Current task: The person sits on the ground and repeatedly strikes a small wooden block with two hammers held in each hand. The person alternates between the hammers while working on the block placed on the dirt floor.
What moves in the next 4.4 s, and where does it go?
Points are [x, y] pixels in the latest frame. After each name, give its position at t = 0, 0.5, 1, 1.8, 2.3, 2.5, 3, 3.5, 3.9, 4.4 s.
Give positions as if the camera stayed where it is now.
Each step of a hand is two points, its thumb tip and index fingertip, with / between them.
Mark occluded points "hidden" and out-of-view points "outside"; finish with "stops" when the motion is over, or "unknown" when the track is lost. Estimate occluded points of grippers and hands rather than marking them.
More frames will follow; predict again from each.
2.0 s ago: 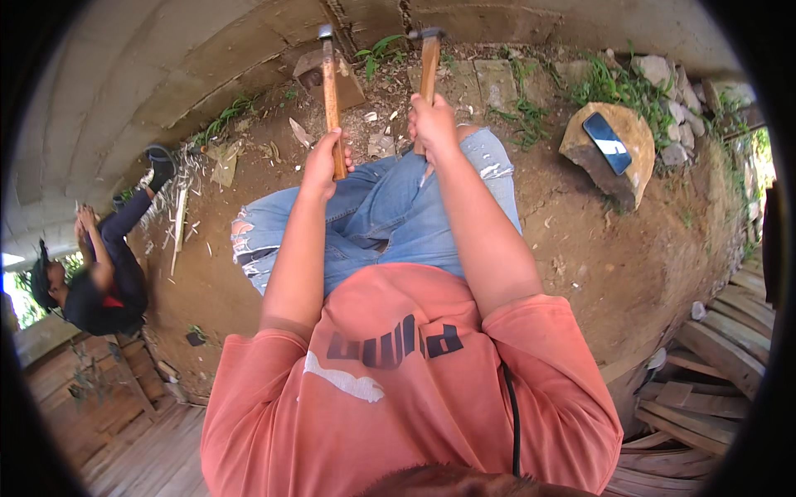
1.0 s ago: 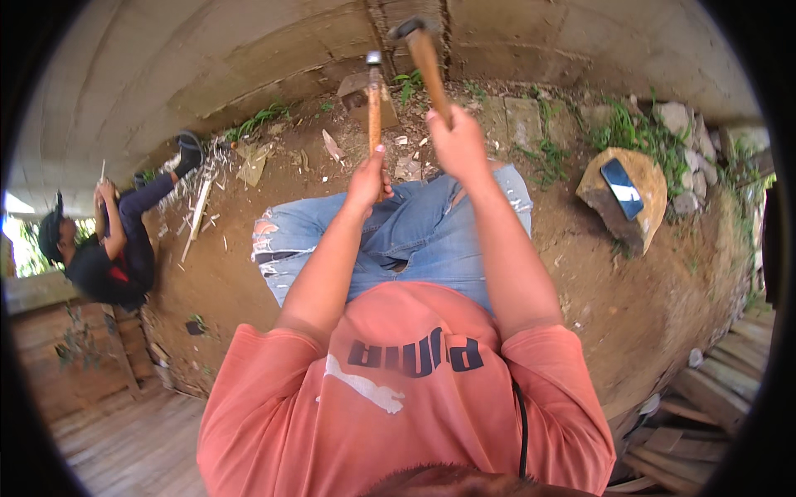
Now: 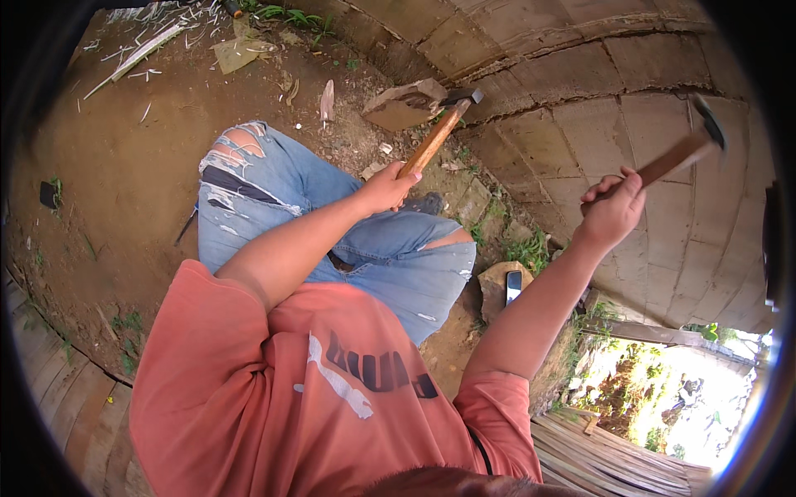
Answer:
claw hammer with darker brown wooden handle: [659, 166] [508, 148] [525, 143] [487, 151] [625, 190] [493, 151] [610, 188] [632, 165] [478, 150] [562, 159]
left hand: [419, 174]/[409, 181] [424, 176]/[413, 184] [425, 176]/[414, 185] [423, 179]/[413, 185] [423, 183]/[412, 189] [424, 183]/[413, 188] [424, 187]/[414, 188] [421, 189]/[412, 189] [421, 191]/[413, 184] [418, 197]/[411, 185]
right hand: [624, 173]/[607, 169] [504, 169]/[492, 180] [514, 171]/[499, 180] [474, 175]/[463, 190] [581, 177]/[554, 169] [483, 174]/[471, 188] [562, 171]/[541, 166] [601, 173]/[575, 169] [469, 175]/[458, 192] [517, 162]/[497, 169]

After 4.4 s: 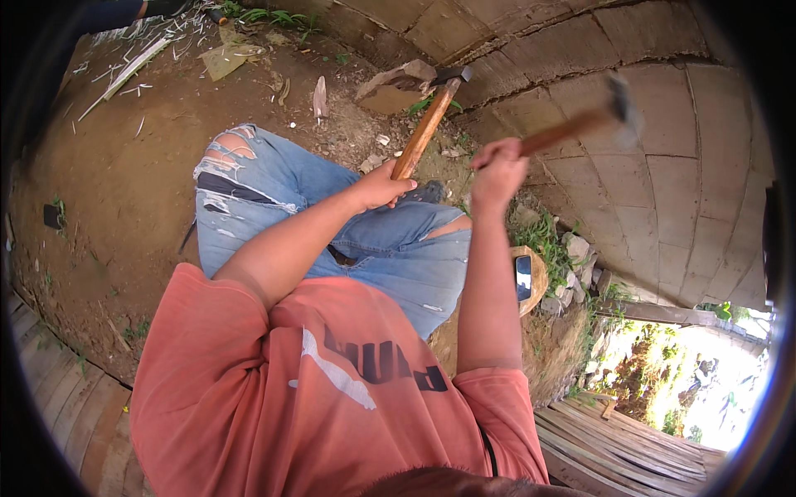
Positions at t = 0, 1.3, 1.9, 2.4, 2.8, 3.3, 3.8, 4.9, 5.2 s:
claw hammer with light orange wooden handle: [424, 130] [422, 127] [421, 126] [422, 128] [426, 127] [422, 128] [422, 126] [425, 130] [411, 141]
claw hammer with darker brown wooden handle: [557, 134] [626, 151] [634, 130] [566, 119] [482, 123] [640, 147] [597, 116] [470, 133] [477, 155]
left hand: [415, 185]/[407, 174] [415, 169]/[407, 176] [413, 167]/[406, 173] [412, 171]/[405, 175] [415, 174]/[406, 176] [413, 176]/[404, 179] [414, 175]/[405, 176] [414, 180]/[404, 181] [394, 199]/[382, 197]
right hand: [511, 140]/[491, 150] [576, 151]/[547, 144] [589, 146]/[559, 138] [556, 143]/[532, 146] [487, 148]/[476, 162] [589, 151]/[563, 141] [578, 141]/[549, 141] [460, 160]/[444, 175] [466, 185]/[447, 194]

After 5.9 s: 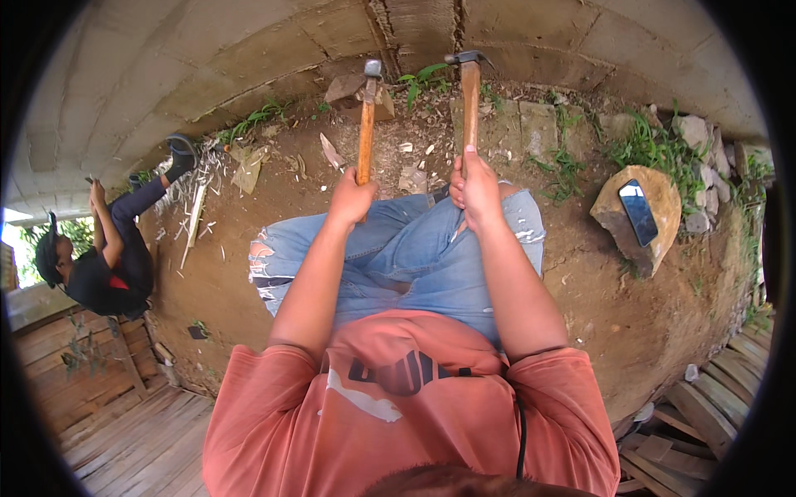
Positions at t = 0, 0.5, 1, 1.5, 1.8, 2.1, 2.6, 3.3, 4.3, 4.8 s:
claw hammer with light orange wooden handle: [367, 130] [371, 177] [361, 119] [360, 99] [364, 108] [360, 107] [362, 116] [371, 118] [393, 120] [392, 121]
claw hammer with darker brown wooden handle: [470, 118] [466, 119] [462, 118] [463, 115] [462, 117] [462, 117] [460, 121] outside [458, 58] outside
small brown angular block: [354, 96] [361, 127] [366, 99] stops
left hand: [379, 181]/[373, 179] [398, 212]/[393, 217] [378, 153]/[371, 165] [373, 133]/[364, 140] [374, 145]/[363, 151] [374, 153]/[362, 158] [374, 147]/[364, 158] [387, 155]/[377, 163] [410, 161]/[399, 158] [411, 159]/[399, 157]
right hand: [471, 146]/[458, 165] [464, 147]/[451, 167] [461, 146]/[450, 167] [462, 144]/[451, 165] [461, 144]/[450, 165] [460, 144]/[449, 165] [460, 145]/[450, 165] [617, 40]/[597, 15] [469, 110]/[482, 113] [463, 44]/[469, 51]

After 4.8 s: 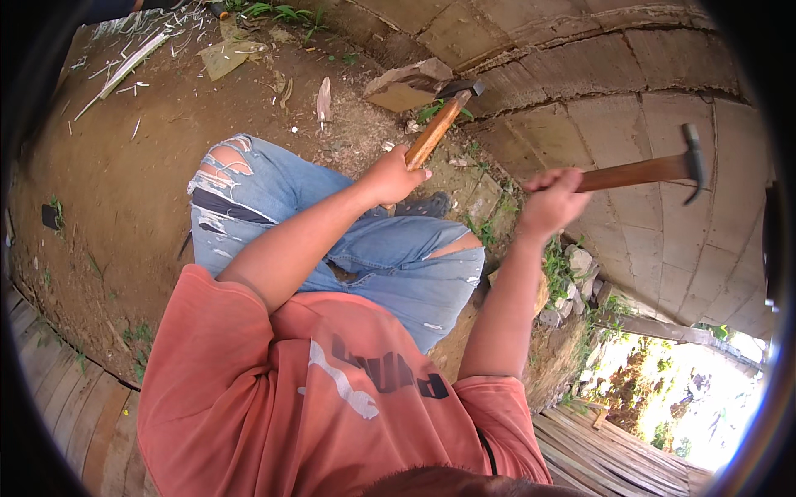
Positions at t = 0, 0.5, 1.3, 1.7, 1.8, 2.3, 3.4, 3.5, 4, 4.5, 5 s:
claw hammer with darker brown wooden handle: [624, 175] [641, 162] [523, 142] [621, 168] [556, 160] [515, 165] [601, 130] [605, 164] [623, 150] [616, 145] [503, 169]
right hand: [563, 165]/[555, 166] [590, 173]/[576, 178] [500, 170]/[500, 177] [572, 173]/[556, 179] [513, 176]/[505, 183] [494, 196]/[487, 208] [559, 155]/[543, 161] [540, 160]/[533, 167] [576, 158]/[565, 166] [573, 160]/[560, 170] [486, 199]/[477, 210]

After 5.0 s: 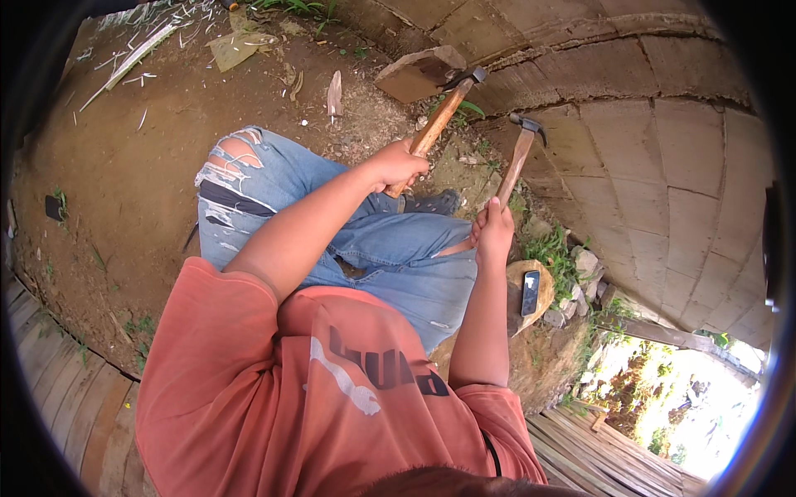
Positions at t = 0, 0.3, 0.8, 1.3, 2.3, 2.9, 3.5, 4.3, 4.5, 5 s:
claw hammer with light orange wooden handle: [437, 124] [413, 98] [384, 81] [399, 120] [406, 124] [406, 124] [405, 123] [406, 119] [406, 124] [413, 132]
claw hammer with darker brown wooden handle: [514, 169] [507, 183] [476, 168] [477, 166] [522, 146] [463, 146] [474, 144] [430, 157] [497, 142] [525, 142]
left hand: [424, 170]/[423, 157] [412, 140]/[408, 129] [361, 121]/[365, 114] [379, 166]/[377, 155] [391, 166]/[391, 157] [391, 160]/[394, 152] [390, 160]/[393, 152] [391, 160]/[393, 151] [394, 162]/[395, 152] [400, 171]/[405, 159]
right hand: [496, 198]/[487, 208] [488, 214]/[479, 225] [461, 198]/[453, 206] [463, 196]/[455, 204] [483, 167]/[471, 174] [449, 168]/[440, 179] [446, 170]/[442, 175] [420, 175]/[419, 184] [477, 159]/[465, 165] [494, 165]/[494, 173]

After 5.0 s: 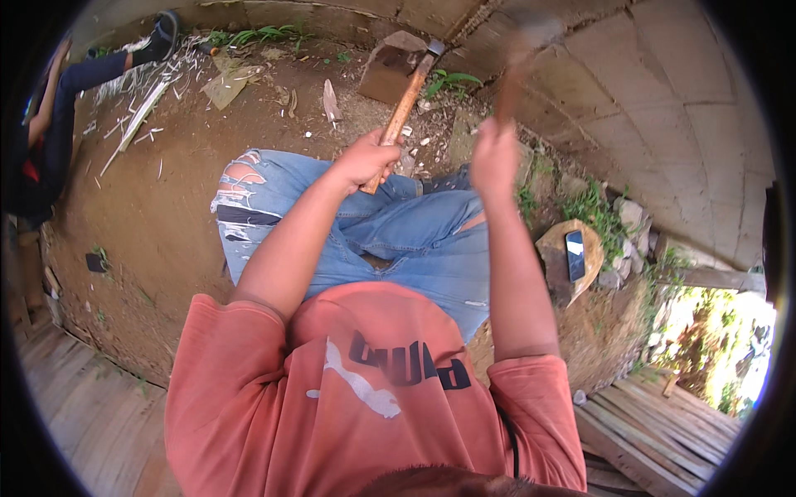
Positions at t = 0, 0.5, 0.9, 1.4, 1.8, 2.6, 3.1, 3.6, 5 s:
claw hammer with light orange wooden handle: [400, 114] [406, 116] [410, 112] [412, 110] [407, 109] [408, 107] [406, 111] [393, 114] [371, 144]
claw hammer with darker brown wooden handle: [510, 89] [699, 82] [469, 86] [495, 95] [627, 45] [646, 68] [470, 135] [497, 142] [478, 146]
left hand: [398, 155]/[402, 142] [404, 158]/[405, 146] [408, 155]/[408, 145] [411, 153]/[412, 143] [407, 149]/[409, 138] [402, 147]/[396, 132] [401, 151]/[392, 137] [385, 153]/[380, 139] [349, 176]/[342, 164]
right hand: [486, 122]/[491, 130] [666, 85]/[634, 87] [468, 125]/[470, 144] [486, 126]/[486, 138] [600, 74]/[581, 91] [619, 89]/[595, 87] [462, 175]/[462, 189] [482, 162]/[472, 172] [462, 151]/[459, 161]

